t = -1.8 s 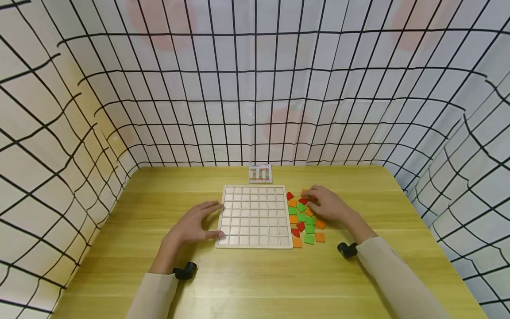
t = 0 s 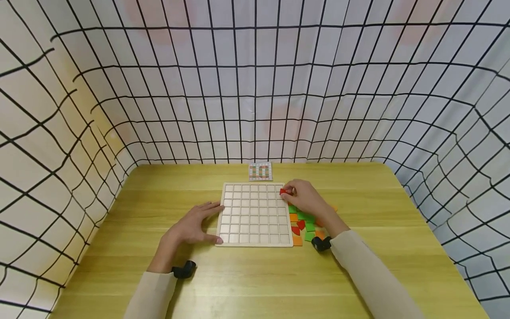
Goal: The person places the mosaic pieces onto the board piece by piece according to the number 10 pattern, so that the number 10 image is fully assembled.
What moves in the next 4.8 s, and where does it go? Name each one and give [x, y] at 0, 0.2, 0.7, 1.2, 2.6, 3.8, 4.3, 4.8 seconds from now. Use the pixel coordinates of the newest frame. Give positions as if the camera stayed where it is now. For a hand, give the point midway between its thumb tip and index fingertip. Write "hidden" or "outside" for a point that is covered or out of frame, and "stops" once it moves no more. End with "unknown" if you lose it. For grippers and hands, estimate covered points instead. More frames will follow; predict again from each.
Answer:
red quarter-circle tile: [284, 191] [279, 190] [272, 193] stops
orange square tile: [314, 195] [314, 195] [314, 195] [314, 195] [314, 195] [317, 195] [309, 192] [283, 190]
right hand: [285, 194] [281, 192] [274, 195] [273, 194] [316, 191] [319, 196] [312, 192] [285, 191]

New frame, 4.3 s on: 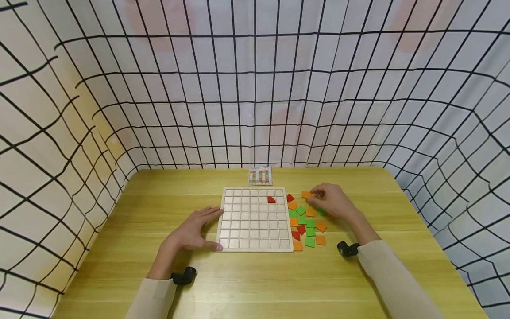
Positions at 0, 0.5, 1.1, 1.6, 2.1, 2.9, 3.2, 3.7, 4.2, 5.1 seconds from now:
orange square tile: [309, 196] [283, 194] [263, 197] stops
right hand: [312, 196] [285, 196] [266, 198] [266, 198] [269, 196] [291, 196] [294, 197] [293, 196] [295, 196] [299, 198]

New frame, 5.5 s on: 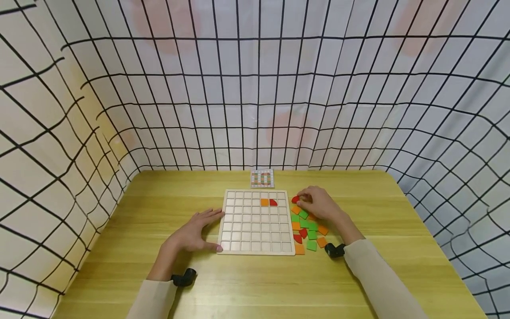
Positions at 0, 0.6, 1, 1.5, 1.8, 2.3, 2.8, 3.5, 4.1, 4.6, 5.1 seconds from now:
red quarter-circle tile: [296, 199] [280, 197] [266, 199] [257, 202] stops
right hand: [300, 199] [284, 198] [270, 200] [262, 201] [261, 201] [262, 201] [279, 200] [314, 207] [328, 213] [328, 214] [323, 211]

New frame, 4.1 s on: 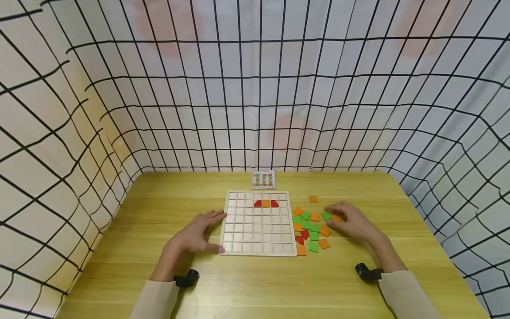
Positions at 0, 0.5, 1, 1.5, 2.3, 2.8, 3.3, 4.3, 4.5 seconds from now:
green square tile: [326, 215] [326, 215] [321, 213] [301, 206] [275, 209] stops
right hand: [329, 214] [329, 215] [324, 213] [303, 207] [279, 209] [279, 210] [284, 207] [318, 221] [320, 222]

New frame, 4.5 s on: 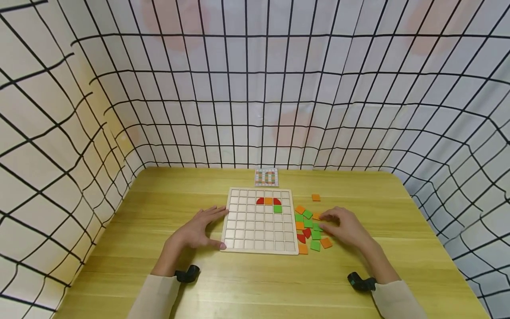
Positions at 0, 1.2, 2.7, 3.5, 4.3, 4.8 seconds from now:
green square tile: [317, 227] [320, 227] [274, 207] [260, 208] stops
right hand: [322, 222] [325, 228] [278, 209] [265, 209] [280, 205] [309, 208]

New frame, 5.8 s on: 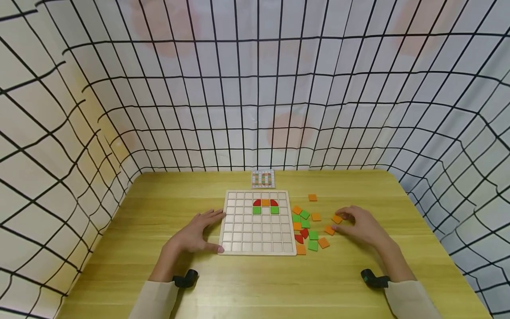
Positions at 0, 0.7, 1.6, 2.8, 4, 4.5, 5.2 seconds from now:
orange square tile: [337, 219] [335, 216] [334, 214] [286, 214] [275, 218] stops
right hand: [336, 220] [341, 216] [337, 215] [289, 214] [281, 216] [296, 208] [315, 197]

